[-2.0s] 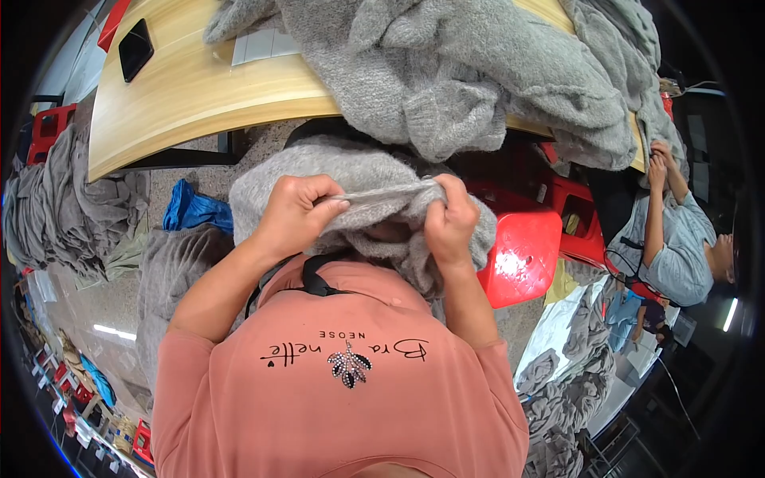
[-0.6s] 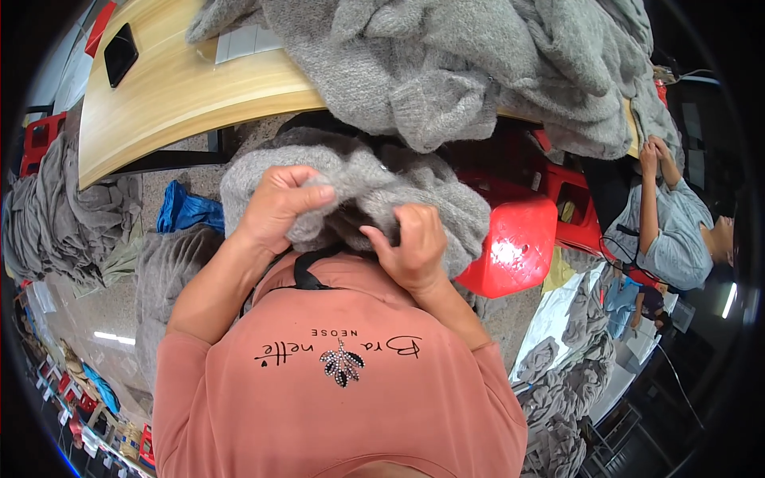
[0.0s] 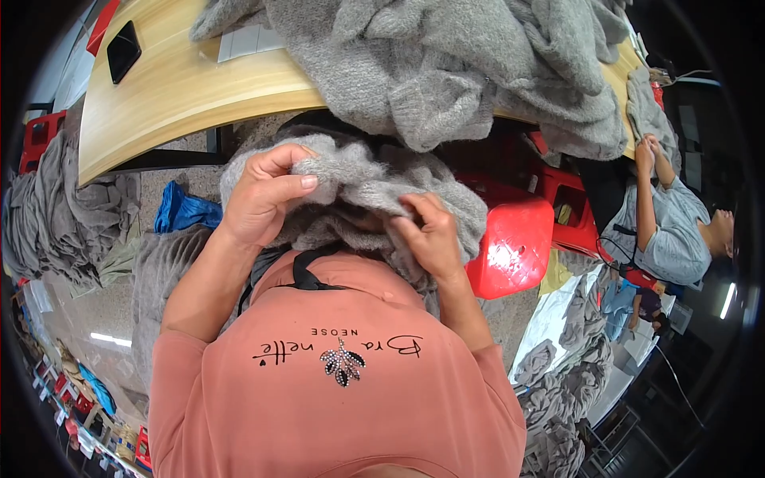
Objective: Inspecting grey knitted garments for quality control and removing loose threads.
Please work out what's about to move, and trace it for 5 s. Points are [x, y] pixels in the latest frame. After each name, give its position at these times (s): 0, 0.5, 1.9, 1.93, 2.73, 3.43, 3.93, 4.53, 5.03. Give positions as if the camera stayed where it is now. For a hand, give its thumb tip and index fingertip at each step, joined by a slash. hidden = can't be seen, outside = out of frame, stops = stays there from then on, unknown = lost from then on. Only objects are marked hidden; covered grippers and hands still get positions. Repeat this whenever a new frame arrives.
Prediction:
grey knitted cardigan: [356, 194] [357, 194] [352, 189] [351, 189] [352, 185] [349, 179] [349, 194] [363, 201] [330, 218]
left hand: [316, 178]/[316, 170] [302, 175]/[302, 173] [344, 213]/[347, 205] [343, 213]/[347, 205] [340, 211]/[340, 206] [336, 204]/[339, 197] [313, 201]/[309, 204] [293, 264]/[290, 254] [245, 320]/[243, 330]
right hand: [404, 218]/[406, 201] [401, 217]/[394, 203] [365, 219]/[360, 206] [365, 218]/[359, 204] [362, 221]/[352, 206] [365, 202]/[357, 184] [430, 191]/[425, 175] [514, 210]/[515, 202] [430, 250]/[420, 218]

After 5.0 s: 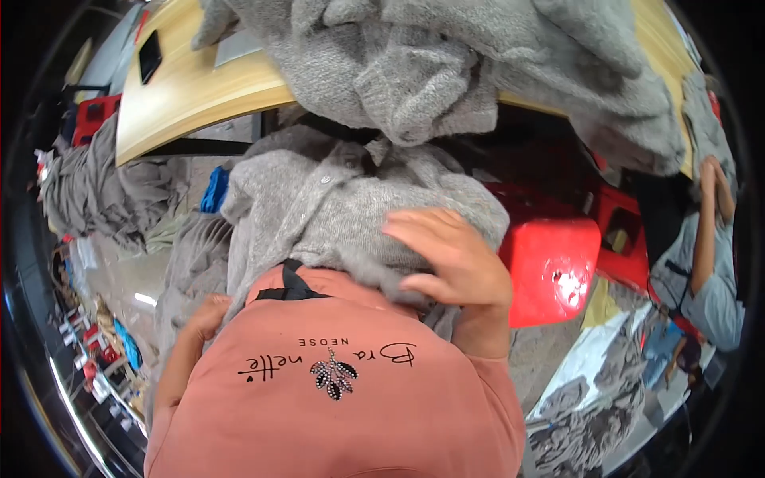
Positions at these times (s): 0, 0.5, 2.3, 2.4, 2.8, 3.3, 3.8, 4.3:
grey knitted cardigan: [347, 215] [377, 224] hidden hidden [157, 424] [209, 376] [206, 354] [206, 354]
left hand: [240, 302]/[237, 310] [359, 203]/[357, 180] unknown
right hand: [406, 262]/[397, 223] [417, 271]/[404, 265] [406, 170]/[411, 160] [401, 165]/[406, 157] [407, 164]/[412, 159] [415, 165]/[418, 162] [406, 176]/[408, 169] [377, 191]/[380, 187]

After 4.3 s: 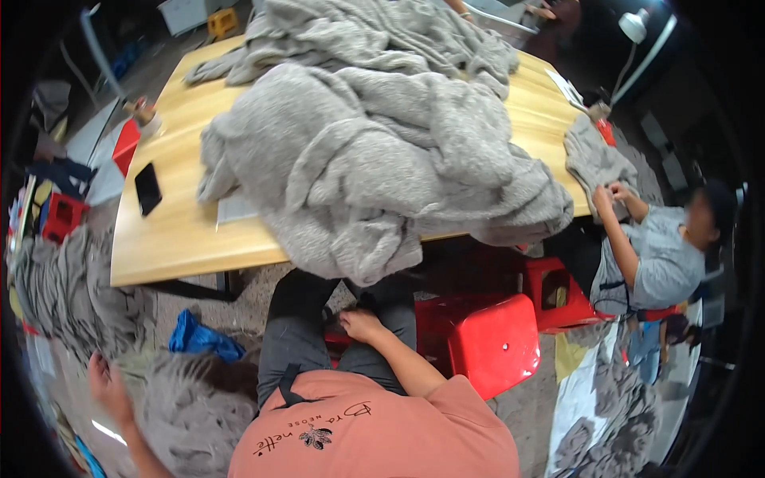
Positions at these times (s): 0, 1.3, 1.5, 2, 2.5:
grey knitted cardigan: hidden [352, 10] [310, 284] [366, 218] [383, 209]
right hand: [343, 324]/[344, 320] [350, 335]/[353, 332] [344, 331]/[344, 325] [408, 276]/[414, 268] [379, 301]/[387, 286]

